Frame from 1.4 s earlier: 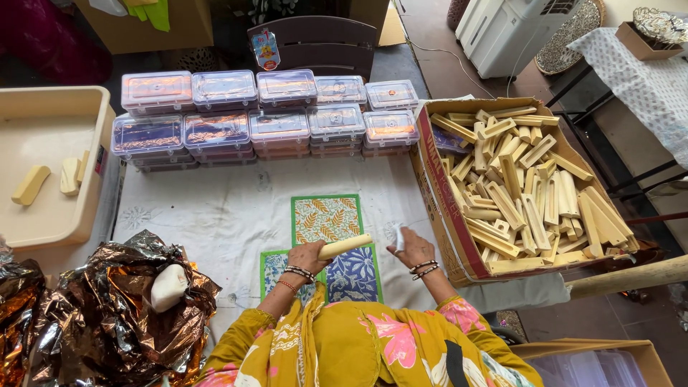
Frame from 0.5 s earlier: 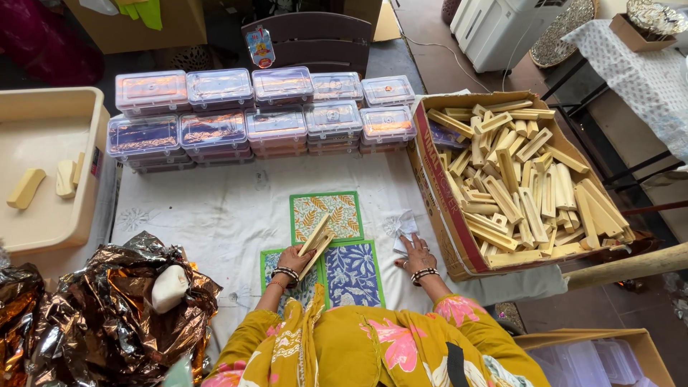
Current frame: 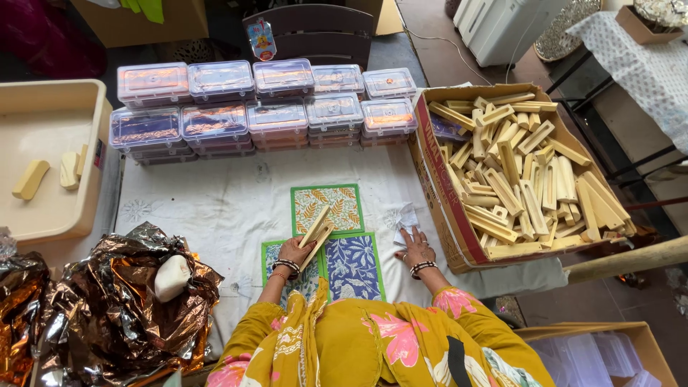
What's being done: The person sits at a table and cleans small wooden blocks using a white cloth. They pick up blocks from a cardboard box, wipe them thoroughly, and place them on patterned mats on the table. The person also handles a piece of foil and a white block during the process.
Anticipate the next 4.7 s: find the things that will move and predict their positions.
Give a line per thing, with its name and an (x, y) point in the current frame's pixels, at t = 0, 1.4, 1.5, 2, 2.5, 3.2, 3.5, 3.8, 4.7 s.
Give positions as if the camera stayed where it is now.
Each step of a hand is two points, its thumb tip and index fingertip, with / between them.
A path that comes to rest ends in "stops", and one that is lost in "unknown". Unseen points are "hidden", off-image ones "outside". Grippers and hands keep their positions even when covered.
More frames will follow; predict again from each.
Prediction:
pair of grooved wooden blocks: (315, 234) (364, 209) (366, 210) (377, 214) (378, 225) (368, 216) (368, 215) (368, 208) (350, 240)
left hand: (316, 241)/(312, 242) (359, 222)/(350, 213) (362, 225)/(351, 213) (379, 237)/(366, 223) (374, 249)/(364, 228) (333, 278)/(310, 248) (332, 277)/(310, 248) (332, 275)/(310, 246) (343, 244)/(339, 236)
right hand: (395, 255)/(403, 228) (373, 202)/(370, 204) (375, 199)/(370, 205) (383, 210)/(377, 211) (377, 227)/(376, 215) (362, 226)/(366, 215) (362, 221)/(366, 208) (363, 218)/(370, 206) (362, 248)/(360, 233)

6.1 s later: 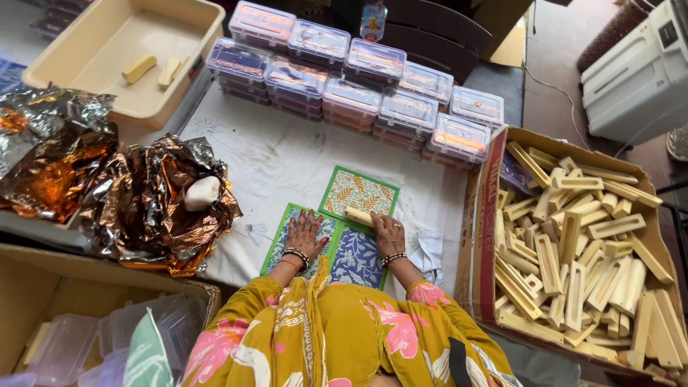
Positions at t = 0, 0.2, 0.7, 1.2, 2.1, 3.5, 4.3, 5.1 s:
pair of grooved wooden blocks: (362, 217) (359, 218) (358, 219) (338, 219) (354, 199) (303, 208) stops
copper and silver foil sheet: hidden hidden hidden hidden hidden hidden (193, 208) (165, 152)
smooth white block: (202, 193) (202, 193) (202, 193) (202, 193) (204, 191) (198, 186) (198, 186) (186, 193)
left hand: (327, 238)/(321, 214) (326, 238)/(321, 214) (326, 239)/(322, 214) (347, 223)/(337, 208) (194, 187)/(190, 184) (186, 203)/(176, 202) (214, 214)/(178, 198) (207, 209)/(175, 192)
right hand: (377, 226)/(372, 212) (379, 228)/(372, 211) (380, 227)/(372, 211) (346, 238)/(350, 220) (360, 214)/(374, 210) (279, 201)/(284, 191) (202, 205)/(205, 206) (210, 164)/(204, 160)

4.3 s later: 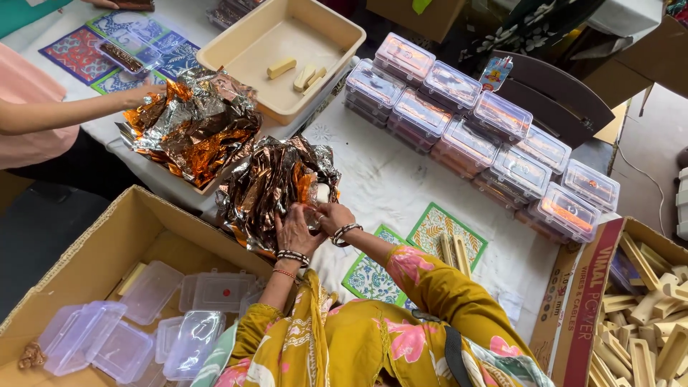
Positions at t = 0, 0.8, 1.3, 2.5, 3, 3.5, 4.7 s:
pair of grooved wooden blocks: (455, 255) (455, 255) (455, 255) (516, 287) (507, 284) (533, 290) (488, 286)
copper and silver foil sheet: (310, 215) (315, 162) (428, 228) (420, 247) (435, 206) (444, 246) (444, 256)
smooth white block: (319, 195) (307, 199) (313, 200) (320, 209) stops
left hand: (329, 227)/(303, 203) (322, 220)/(299, 197) (341, 211)/(339, 201) (396, 248)/(386, 243) (417, 211)/(408, 212) (427, 275)/(427, 272) (410, 287)/(413, 275)
right hand: (316, 214)/(316, 214) (351, 184)/(345, 178) (456, 238)/(453, 235) (457, 281)/(467, 271) (454, 294)/(476, 274) (481, 296)/(484, 289) (452, 280)/(451, 273)

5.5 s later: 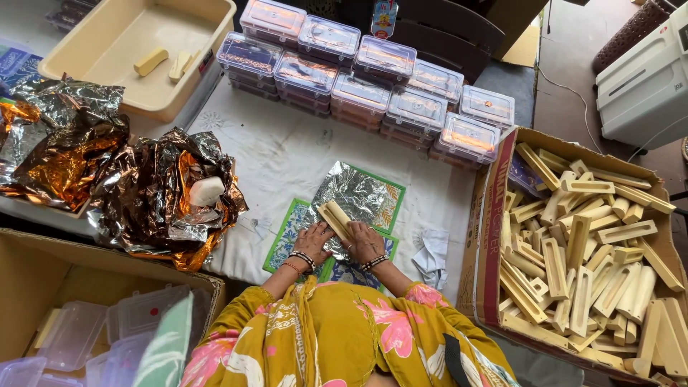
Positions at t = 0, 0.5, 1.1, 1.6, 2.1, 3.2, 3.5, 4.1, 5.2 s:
pair of grooved wooden blocks: (337, 220) (340, 221) (378, 203) (355, 212) (369, 215) (366, 228) (371, 227) (374, 225) hidden
copper and silver foil sheet: (350, 202) (351, 203) (355, 196) (368, 190) (384, 202) (378, 200) stops
left hand: (331, 254)/(334, 232) (332, 254)/(334, 233) (358, 233)/(357, 216) (349, 203)/(350, 205) (359, 240)/(360, 227) (356, 225)/(357, 220) (359, 215)/(356, 215) (364, 228)/(366, 216) (352, 221)/(359, 210)
right hand: (343, 241)/(349, 224) (353, 240)/(353, 227) (386, 221)/(394, 206) (361, 229)/(365, 213) (380, 230)/(383, 215) (379, 236)/(378, 222) (387, 243)/(383, 222) (385, 230)/(388, 224) (385, 225)/(383, 218)

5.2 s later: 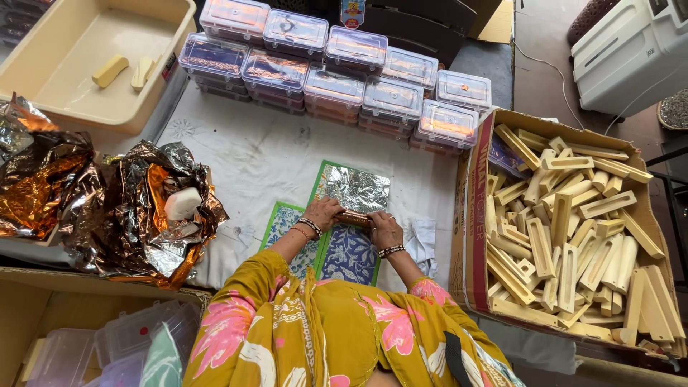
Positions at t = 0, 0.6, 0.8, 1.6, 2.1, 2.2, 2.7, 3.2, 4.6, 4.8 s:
left hand: (337, 220)/(343, 209) (336, 216)/(342, 201) (334, 211)/(342, 199) (337, 224)/(340, 210) (338, 217)/(337, 208) (338, 215)/(337, 206) (338, 207)/(339, 200) (338, 211)/(341, 199) stops
right hand: (370, 222)/(367, 214) (375, 211)/(371, 198) (360, 220)/(363, 207) (360, 233)/(363, 218) (363, 226)/(363, 215) (362, 225)/(363, 213) (367, 219)/(365, 211) (362, 221)/(368, 209) (366, 216)/(365, 204) (368, 212)/(368, 205)

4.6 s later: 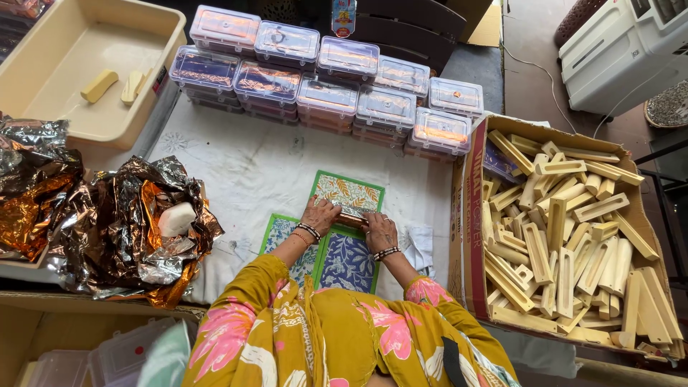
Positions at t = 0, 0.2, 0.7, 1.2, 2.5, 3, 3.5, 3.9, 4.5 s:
copper and silver foil sheet: (350, 214) (351, 215) (349, 220) (350, 217) (345, 222) (357, 223) (439, 192) (446, 189) (449, 189)
left hand: (333, 218)/(338, 208) (336, 220)/(339, 205) (331, 219)/(337, 207) (333, 216)/(337, 200) (354, 220)/(351, 212) (343, 212)/(336, 202) (324, 230)/(326, 226) stops
right hand: (363, 227)/(362, 215) (364, 223)/(365, 215) (362, 232)/(367, 216) (366, 231)/(368, 217) (357, 247)/(357, 226) (369, 252)/(366, 233) (433, 207)/(435, 205) (439, 201)/(449, 201) (439, 211)/(452, 204)

